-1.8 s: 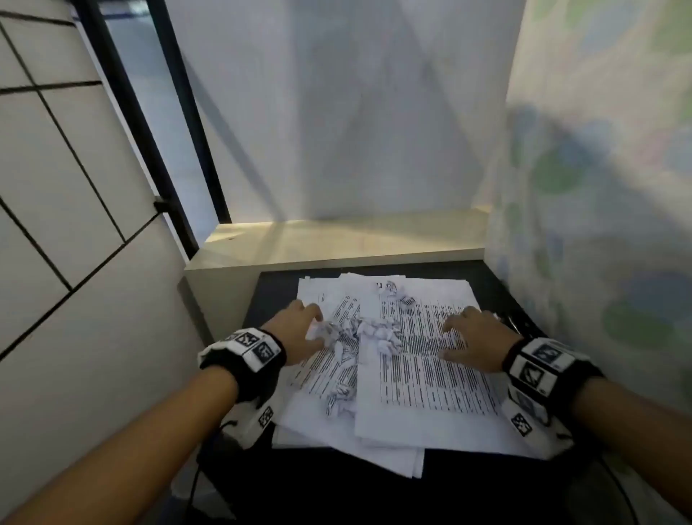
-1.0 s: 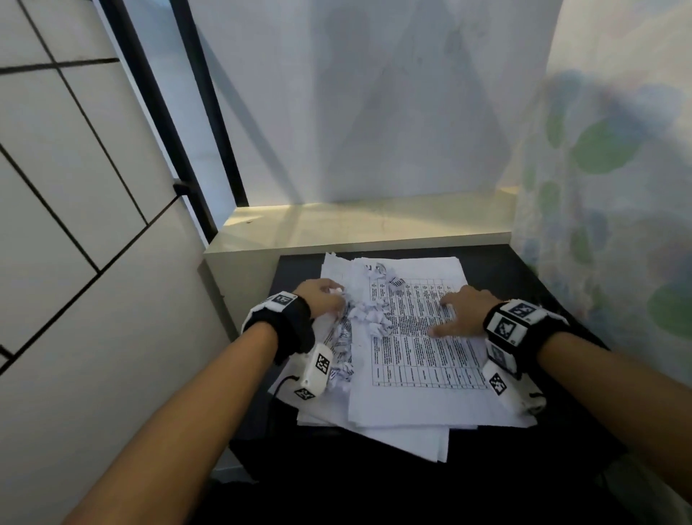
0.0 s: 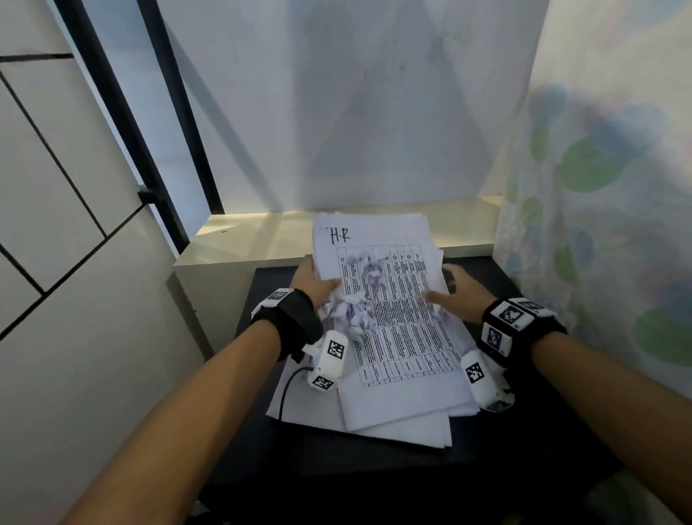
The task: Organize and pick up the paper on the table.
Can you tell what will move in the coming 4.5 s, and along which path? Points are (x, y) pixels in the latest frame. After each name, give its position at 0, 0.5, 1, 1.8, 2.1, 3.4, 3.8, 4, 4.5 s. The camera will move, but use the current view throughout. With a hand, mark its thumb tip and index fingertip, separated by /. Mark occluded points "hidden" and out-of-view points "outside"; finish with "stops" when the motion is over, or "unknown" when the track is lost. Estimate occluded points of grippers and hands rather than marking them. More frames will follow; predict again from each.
stack of printed paper sheets: (387, 319) (426, 244) (450, 221) (459, 203) (460, 204) (461, 211) (460, 211) (459, 200) (453, 215)
left hand: (336, 280)/(320, 266) (376, 219)/(361, 205) (398, 213)/(384, 194) (395, 196)/(386, 171) (394, 184)/(384, 164) (398, 170)/(395, 149) (393, 170)/(387, 152) (390, 158)/(389, 147) (389, 168)/(382, 156)
right hand: (419, 295)/(442, 268) (476, 242)/(476, 236) (490, 221)/(496, 209) (505, 188)/(519, 172) (507, 179)/(525, 160) (513, 186)/(519, 168) (512, 184)/(517, 169) (516, 166)/(516, 159) (508, 183)/(516, 166)

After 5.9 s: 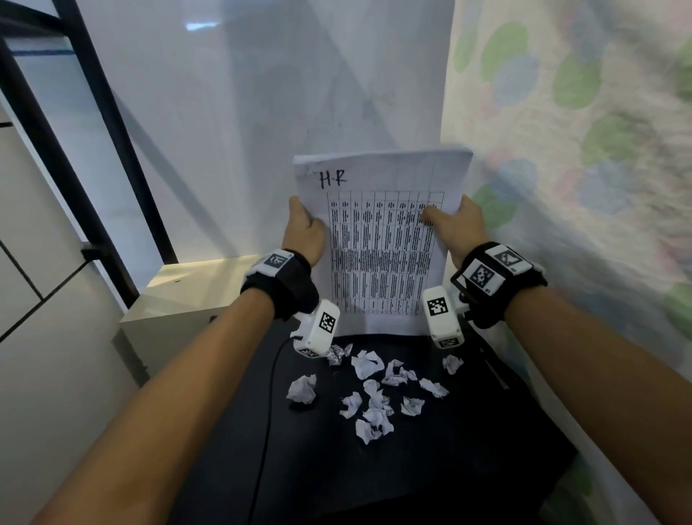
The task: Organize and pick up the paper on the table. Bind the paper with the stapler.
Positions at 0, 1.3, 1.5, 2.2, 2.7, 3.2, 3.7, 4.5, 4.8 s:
stack of printed paper sheets: (381, 247) (370, 200) (352, 190) (285, 286) (286, 285) (275, 279) (278, 278) (272, 300) (260, 300)
black stapler: (493, 370) (493, 370) (493, 370) hidden hidden (477, 363) (462, 342) (165, 101) (121, 149)
left hand: (314, 221)/(313, 206) (308, 206)/(283, 190) (274, 185)/(260, 152) (226, 283)/(214, 259) (209, 245)/(202, 223) (215, 238)/(206, 225) (215, 241)/(207, 225) (223, 257)/(223, 232) (226, 259)/(226, 239)
right hand: (421, 214)/(424, 201) (410, 217)/(410, 201) (394, 210)/(398, 197) (327, 286)/(333, 273) (366, 291)/(370, 272) (470, 388)/(481, 350) (454, 336)/(454, 345) (198, 130)/(253, 92) (171, 166)/(203, 131)

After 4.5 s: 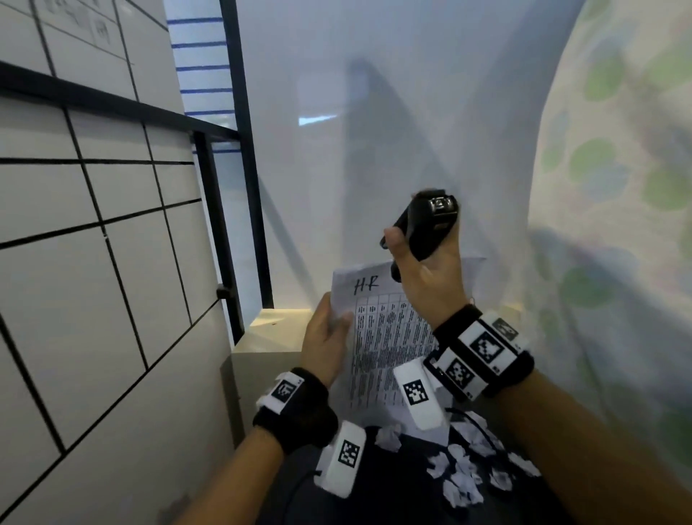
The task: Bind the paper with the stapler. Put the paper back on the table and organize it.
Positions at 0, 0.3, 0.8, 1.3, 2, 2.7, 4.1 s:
stack of printed paper sheets: (389, 346) (384, 344) (377, 343) (378, 343) (377, 342) (396, 339) (398, 301)
black stapler: (424, 227) (383, 244) (366, 242) (376, 240) (378, 239) (526, 313) hidden
left hand: (354, 307)/(359, 288) (360, 309)/(363, 294) (351, 316)/(359, 299) (352, 314)/(359, 305) (362, 318)/(371, 314) (349, 302)/(352, 284) (334, 277)/(335, 273)
right hand: (388, 227)/(414, 202) (354, 244)/(375, 223) (338, 227)/(350, 246) (350, 229)/(354, 243) (352, 228)/(360, 248) (506, 294)/(524, 301) (437, 326)/(434, 311)

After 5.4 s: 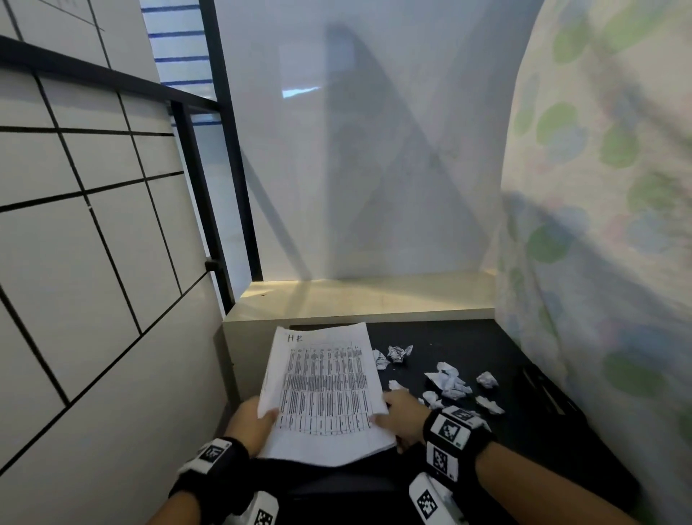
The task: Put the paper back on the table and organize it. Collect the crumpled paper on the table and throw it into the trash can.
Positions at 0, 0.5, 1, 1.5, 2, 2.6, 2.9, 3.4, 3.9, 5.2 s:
stack of printed paper sheets: (324, 392) (354, 390) (343, 393) stops
handful of crumpled paper: (394, 356) (394, 356) (394, 356) (394, 356) (430, 338) (432, 339) (430, 348) (430, 360) (448, 387) (399, 350)
handful of crumpled paper: (448, 384) (448, 384) (448, 384) (448, 384) (448, 384) (446, 381) (459, 378) (468, 362) (487, 388) (445, 356)
left hand: (273, 411)/(271, 408) (306, 409)/(285, 385) (287, 422)/(285, 407) (340, 381)/(330, 343) (428, 372)/(421, 322) (425, 389)/(432, 339) (418, 367)/(424, 358) (421, 362)/(420, 379) (456, 430)/(421, 378) (405, 359)/(395, 360)
right hand: (368, 415)/(377, 420) (401, 418)/(399, 414) (389, 425)/(393, 411) (422, 397)/(420, 376) (477, 459)/(459, 362) (450, 440)/(428, 366) (452, 422)/(448, 381) (459, 380)/(460, 370) (474, 405)/(477, 397) (442, 375)/(442, 363)

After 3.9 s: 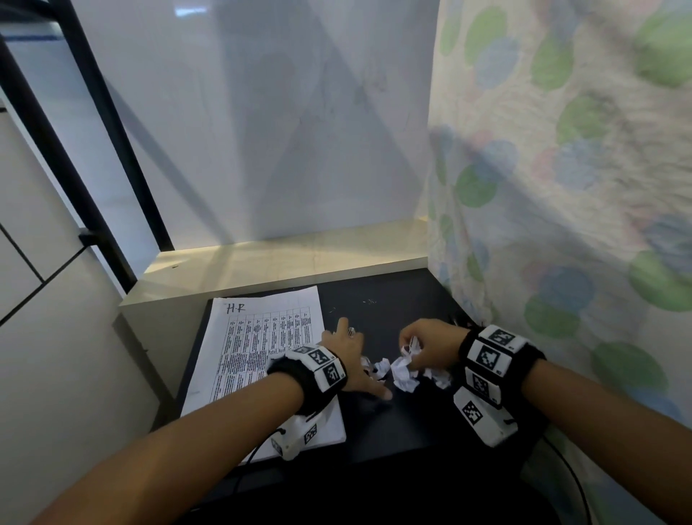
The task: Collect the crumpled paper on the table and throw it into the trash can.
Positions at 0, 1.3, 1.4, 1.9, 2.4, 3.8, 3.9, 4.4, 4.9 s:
handful of crumpled paper: (368, 366) (295, 342) (244, 354) outside (7, 504) hidden hidden hidden hidden
handful of crumpled paper: (411, 359) (363, 331) (324, 337) (46, 409) (38, 427) hidden hidden hidden hidden
small crumpled paper scraps: (437, 378) (437, 378) (437, 378) hidden hidden hidden hidden hidden (373, 441)
left hand: (388, 392)/(353, 342) (331, 328)/(319, 331) (297, 333)/(288, 333) (117, 422)/(108, 431) (122, 469)/(109, 481) (120, 484)/(135, 477) (118, 469)/(134, 466) (219, 375)/(228, 368) (355, 383)/(355, 375)
right hand: (406, 364)/(408, 357) (371, 340)/(370, 329) (338, 343)/(337, 332) (103, 411)/(96, 402) (95, 436)/(94, 427) unknown

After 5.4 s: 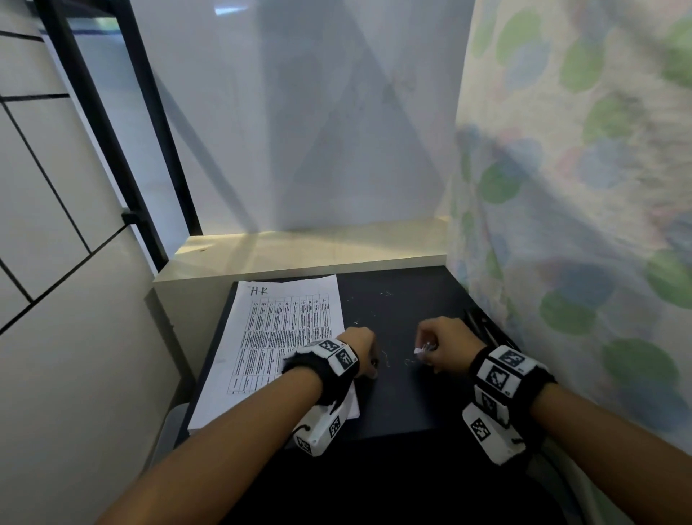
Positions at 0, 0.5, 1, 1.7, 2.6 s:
left hand: (374, 374)/(372, 359) (375, 369)/(374, 358) (372, 362)/(377, 350) (380, 348)/(379, 340) (384, 348)/(383, 348)
right hand: (420, 356)/(422, 353) (408, 358)/(406, 354) (407, 364)/(407, 358) (405, 360)/(407, 357) (405, 358)/(407, 354)

